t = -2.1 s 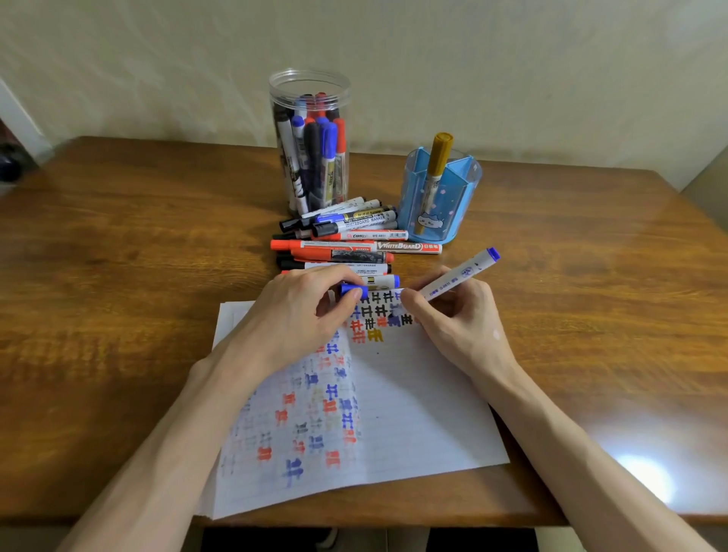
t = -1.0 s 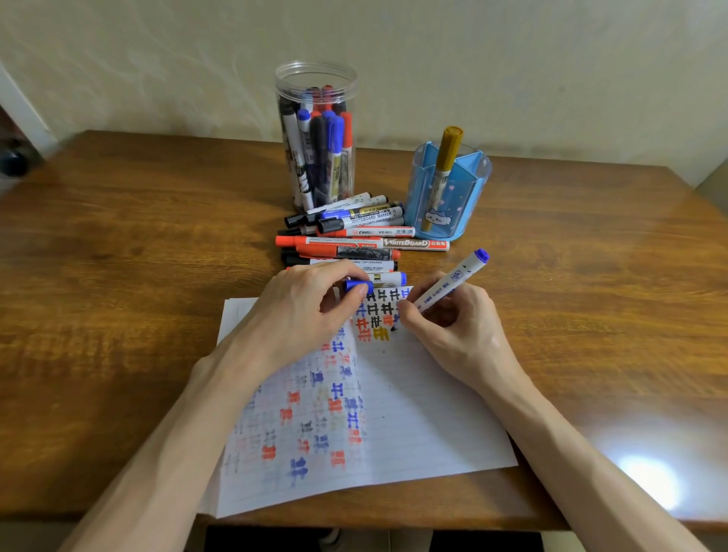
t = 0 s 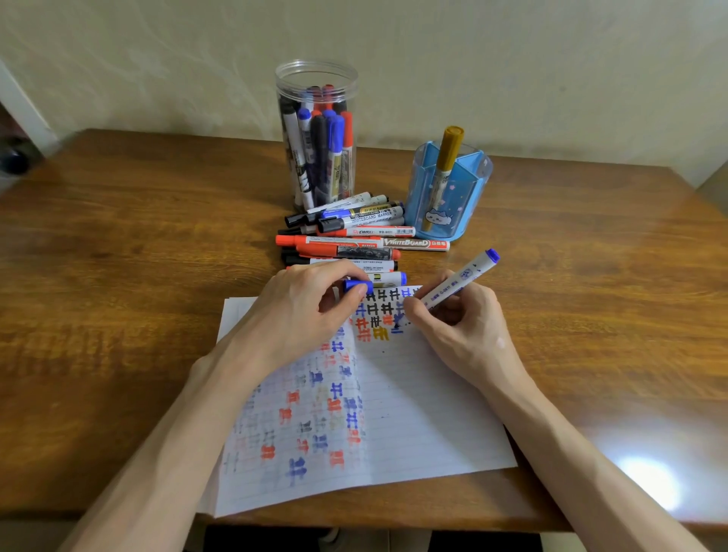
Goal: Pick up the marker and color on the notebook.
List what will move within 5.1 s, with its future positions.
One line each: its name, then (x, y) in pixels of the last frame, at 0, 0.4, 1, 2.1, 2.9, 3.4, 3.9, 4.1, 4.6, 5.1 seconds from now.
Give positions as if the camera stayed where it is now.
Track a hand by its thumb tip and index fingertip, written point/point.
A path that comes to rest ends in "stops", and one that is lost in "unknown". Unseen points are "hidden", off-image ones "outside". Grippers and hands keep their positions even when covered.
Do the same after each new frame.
white marker with blue end: (454, 283) (457, 282) (457, 280) (463, 274) (422, 293) (416, 290) (468, 116) (453, 166) (456, 184) (456, 184)
blue marker cap: (358, 287) (359, 286) (359, 286) (375, 285) (364, 287) (361, 279) (450, 62) (454, 122) (465, 151) (465, 151)
blue marker with gold label: (380, 279) (380, 279) (380, 279) (380, 279) (380, 279) (380, 279) (380, 279) (380, 279) (380, 279) (401, 236)
left hand: (366, 285)/(371, 278) (365, 284)/(370, 279) (366, 285)/(371, 277) (378, 294)/(383, 276) (368, 291)/(380, 273) (368, 279)/(376, 265) (464, 78)/(462, 66) (464, 129)/(459, 111) (367, 228)/(368, 199) (358, 263)/(361, 234)
right hand: (409, 300)/(420, 309) (409, 303)/(418, 311) (413, 300)/(423, 309) (415, 282)/(424, 280) (428, 289)/(420, 282) (419, 287)/(412, 283) (501, 197)/(491, 177) (503, 198)/(491, 179) (405, 276)/(409, 259) (445, 233)/(432, 234)

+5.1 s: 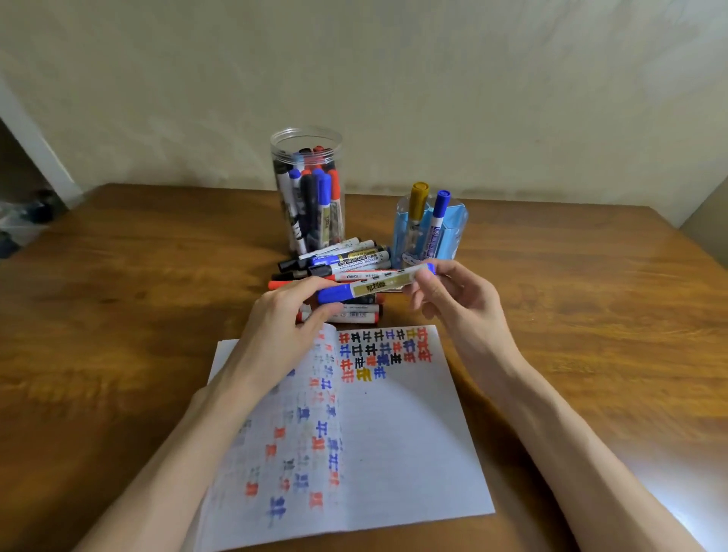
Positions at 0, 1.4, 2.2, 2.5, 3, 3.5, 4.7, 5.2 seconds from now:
blue marker with gold label: (378, 283) (404, 305) (398, 302) (403, 304) (434, 295) (439, 328) (443, 330) (445, 329)
wide blue marker cap: (333, 294) (348, 326) (351, 321) (354, 324) (319, 306) (342, 337) stops
left hand: (341, 308)/(345, 280) (371, 321)/(386, 337) (371, 326)/(366, 324) (372, 326)/(368, 344) (337, 306)/(340, 327) (361, 343)/(358, 342) stops
right hand: (419, 279)/(410, 279) (382, 302)/(381, 324) (378, 297)/(376, 314) (387, 297)/(384, 315) (410, 297)/(410, 313) (416, 335)/(414, 349) (414, 342)/(419, 357) (415, 339)/(422, 356)

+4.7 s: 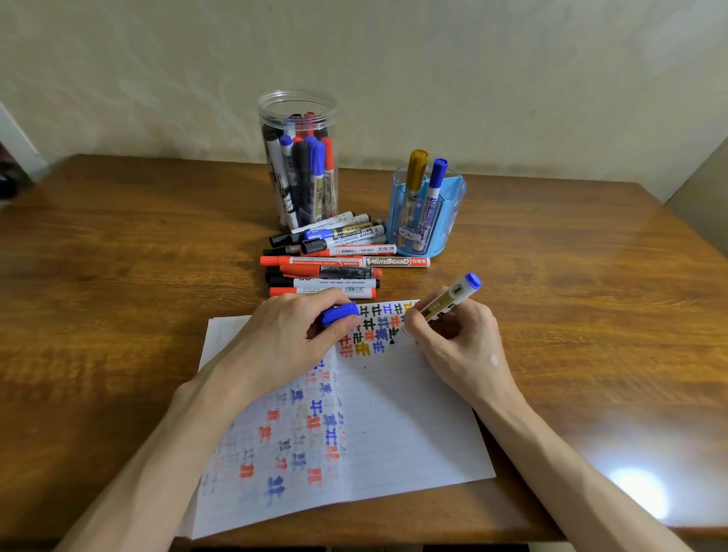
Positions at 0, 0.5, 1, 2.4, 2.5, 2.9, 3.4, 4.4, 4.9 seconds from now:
blue marker with gold label: (444, 302) (445, 301) (447, 301) (423, 303) (409, 308) (396, 327) (389, 326) outside hidden
wide blue marker cap: (339, 314) (338, 314) (340, 314) (346, 318) (344, 318) (345, 321) (343, 320) outside hidden
left hand: (361, 319)/(354, 317) (360, 321)/(355, 316) (361, 320)/(355, 314) (364, 335)/(369, 314) (362, 334)/(370, 313) (360, 336)/(368, 306) (346, 326)/(364, 314) outside (111, 386)/(128, 380)
right hand: (413, 315)/(419, 330) (414, 312)/(421, 329) (411, 313)/(419, 332) (396, 309)/(396, 308) (387, 321)/(389, 309) (398, 329)/(383, 324) (388, 327)/(378, 318) outside (233, 338)/(226, 331)

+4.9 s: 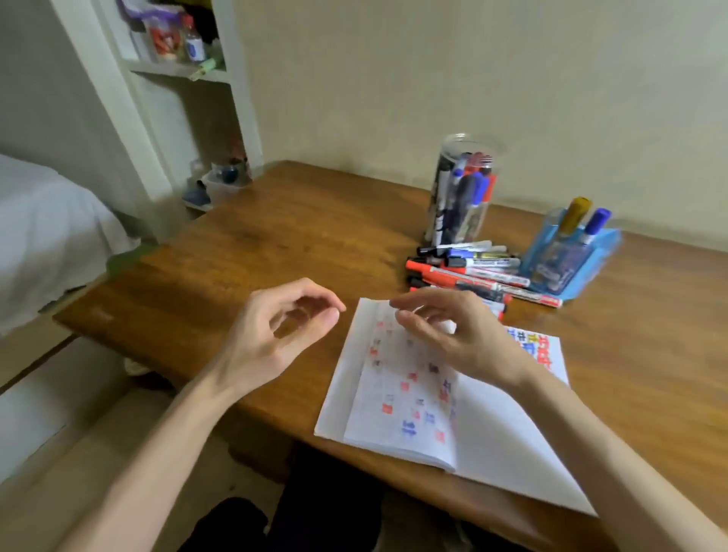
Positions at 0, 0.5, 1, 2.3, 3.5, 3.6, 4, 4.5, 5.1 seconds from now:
white marker with red end: hidden (484, 305) (558, 306) (563, 303) (553, 306) (549, 310) (550, 310) (556, 309) (561, 309)
left hand: (330, 314)/(336, 314) (495, 303)/(500, 295) (511, 304)/(504, 326) (523, 314)/(517, 339) (513, 314)/(498, 337) (512, 316)/(491, 338) (530, 329)/(510, 322) (527, 314)/(503, 334) (531, 317)/(497, 341)
right hand: (395, 312)/(386, 307) (506, 306)/(508, 312) (546, 298)/(536, 307) (541, 295)/(531, 306) (537, 295)/(525, 314) (534, 299)/(522, 317) (539, 293)/(524, 318) (539, 295)/(528, 308) (540, 302)/(528, 314)

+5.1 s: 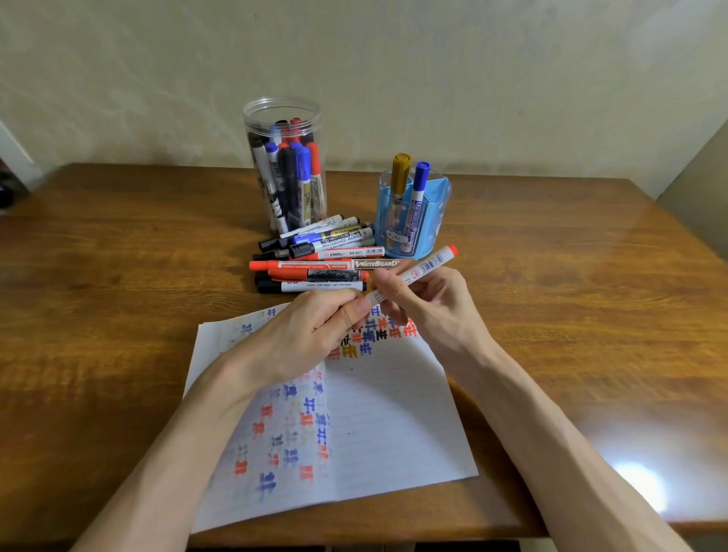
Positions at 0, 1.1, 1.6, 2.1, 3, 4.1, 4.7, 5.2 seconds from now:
white marker with red end: (406, 277) (405, 275) (436, 270) (430, 303) (428, 306) (430, 304) (430, 302) (425, 251)
red marker cap: hidden (358, 295) (341, 319) (338, 323) (337, 323) (336, 324) (337, 322) (324, 282)
left hand: (373, 299)/(349, 333) (367, 301)/(358, 327) (358, 326)/(357, 329) (356, 331)/(356, 330) (354, 332)/(354, 328) (355, 331)/(354, 327) (355, 331)/(356, 325) (324, 292)/(332, 261)
right hand: (382, 277)/(378, 291) (383, 268)/(378, 287) (409, 265)/(407, 281) (390, 319)/(393, 326) (387, 321)/(394, 334) (390, 323)/(399, 339) (391, 325)/(400, 336) (381, 256)/(386, 260)

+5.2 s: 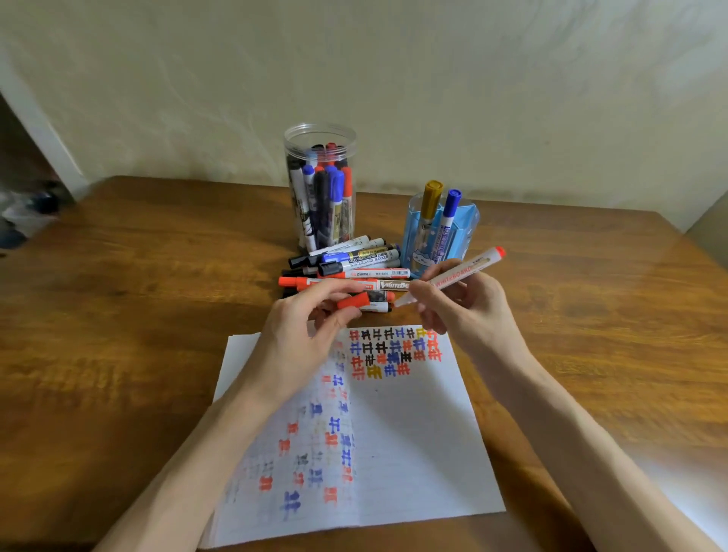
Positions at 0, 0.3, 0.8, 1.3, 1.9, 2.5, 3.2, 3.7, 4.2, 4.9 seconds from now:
white marker with red end: (453, 275) (421, 266) (393, 296) (382, 310) (388, 270) (442, 188) (433, 229) stops
red marker cap: (353, 302) (351, 299) (344, 298) (340, 306) (349, 262) (425, 170) (434, 207) stops
red marker with black barrel: (370, 296) (370, 296) (370, 296) (370, 296) (370, 296) (370, 296) (370, 296) (370, 296) (386, 277) (460, 273)
long red marker cap: (317, 291) (317, 291) (317, 291) (317, 291) (317, 291) (317, 291) (317, 291) (317, 291) (355, 289) (375, 347)
left hand: (354, 311)/(362, 281) (354, 306)/(357, 285) (344, 305)/(350, 290) (332, 307)/(348, 292) (362, 270)/(365, 257) (437, 174)/(433, 151) (397, 208)/(392, 187) (333, 266)/(333, 250) (358, 299)/(355, 279) (385, 350)/(385, 339)
right hand: (412, 279)/(416, 283) (382, 276)/(388, 280) (409, 288)/(396, 295) (397, 309)/(387, 302) (418, 275)/(415, 265) (450, 265)/(487, 225) (450, 277)/(466, 260) (388, 299)/(390, 284) (426, 263)/(421, 259) (464, 259)/(454, 269)

